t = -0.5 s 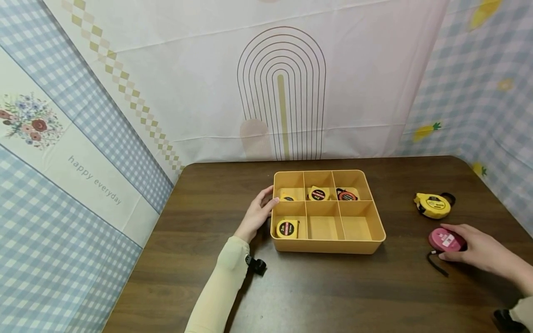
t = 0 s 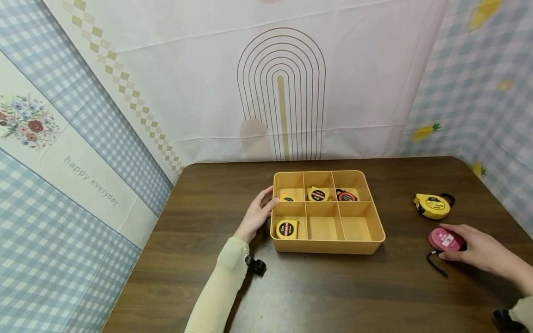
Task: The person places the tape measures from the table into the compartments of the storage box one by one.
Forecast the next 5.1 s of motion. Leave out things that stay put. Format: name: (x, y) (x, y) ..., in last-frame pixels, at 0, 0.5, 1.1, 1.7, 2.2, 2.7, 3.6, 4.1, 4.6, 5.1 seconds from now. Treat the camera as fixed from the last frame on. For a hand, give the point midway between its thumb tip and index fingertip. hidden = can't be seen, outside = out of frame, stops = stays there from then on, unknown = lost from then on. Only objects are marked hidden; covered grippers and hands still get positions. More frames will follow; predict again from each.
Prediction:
pink tape measure: (446, 241) (448, 239) (451, 232) (446, 227) (446, 224) (439, 219) (432, 213) (427, 208) (420, 204) (416, 197)
right hand: (441, 239) (442, 236) (446, 230) (442, 226) (441, 223) (433, 216) (426, 211) (421, 207) (413, 202) (410, 197)

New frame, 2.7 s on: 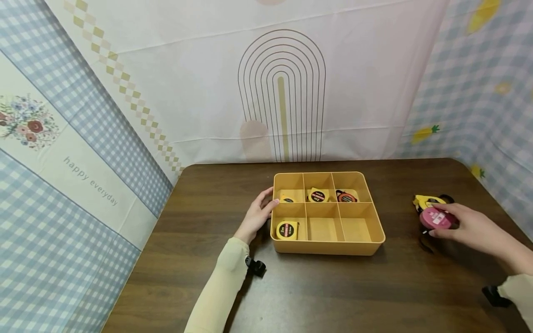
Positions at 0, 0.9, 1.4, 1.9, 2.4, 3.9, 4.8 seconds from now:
pink tape measure: (438, 220) (431, 214) (427, 209) (419, 205) (415, 198) (396, 189) (378, 186)
right hand: (432, 217) (425, 212) (421, 209) (413, 203) (410, 198) (390, 190) (375, 187)

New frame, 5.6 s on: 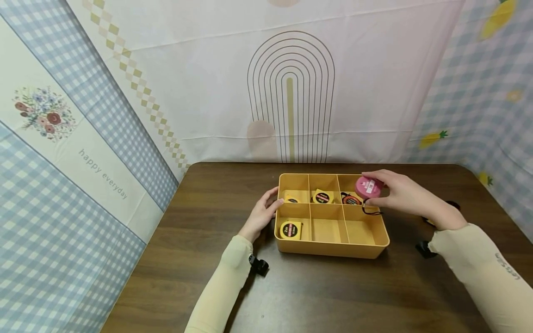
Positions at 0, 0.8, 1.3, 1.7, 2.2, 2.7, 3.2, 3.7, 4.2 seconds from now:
pink tape measure: (369, 188) (351, 189) (341, 186) (335, 195) (331, 203) (330, 206) (328, 211) stops
right hand: (366, 189) (348, 190) (339, 187) (333, 196) (329, 205) (328, 207) (326, 211) stops

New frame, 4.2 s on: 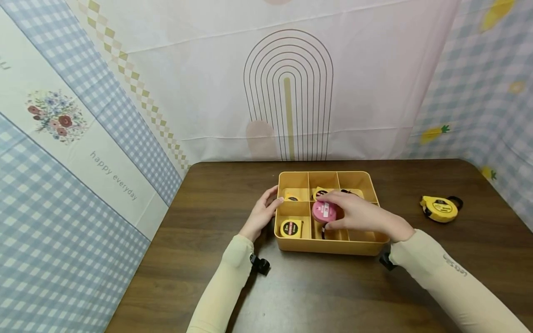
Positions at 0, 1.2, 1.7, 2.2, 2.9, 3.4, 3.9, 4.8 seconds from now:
pink tape measure: (325, 212) (334, 228) stops
left hand: (282, 192) (293, 196) (293, 196) (293, 196) (293, 197) (292, 196) (295, 191) (296, 191)
right hand: (323, 212) (335, 212) (339, 209) (348, 202) (365, 196) (380, 194) (392, 184) (403, 183)

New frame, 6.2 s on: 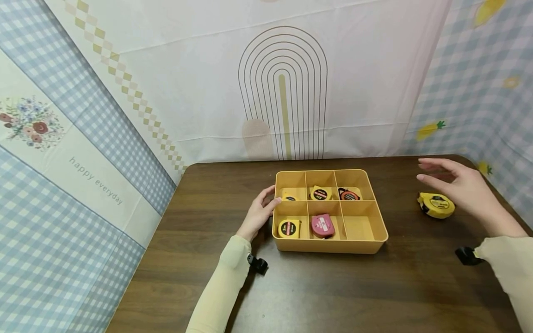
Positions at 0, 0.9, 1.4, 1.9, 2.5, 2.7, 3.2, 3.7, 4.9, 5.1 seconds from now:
right hand: (418, 168) (434, 164) (444, 165) (443, 170) (448, 179) (447, 181) (443, 187) (442, 192) (438, 199) (438, 200)

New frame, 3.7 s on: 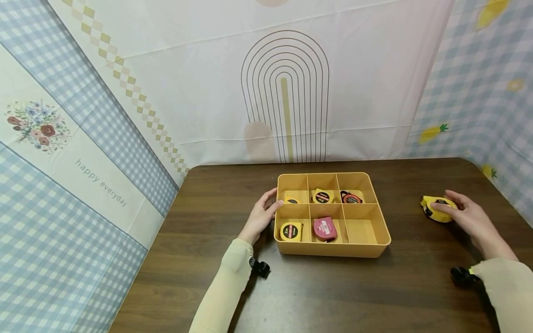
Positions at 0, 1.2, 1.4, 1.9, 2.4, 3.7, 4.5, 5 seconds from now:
yellow tape measure: (440, 208) (441, 208) (440, 208) (438, 209) (436, 209) (428, 212) (421, 214) (418, 214)
right hand: (444, 195) (440, 203) (440, 203) (437, 204) (436, 205) (427, 207) (420, 209) (416, 210)

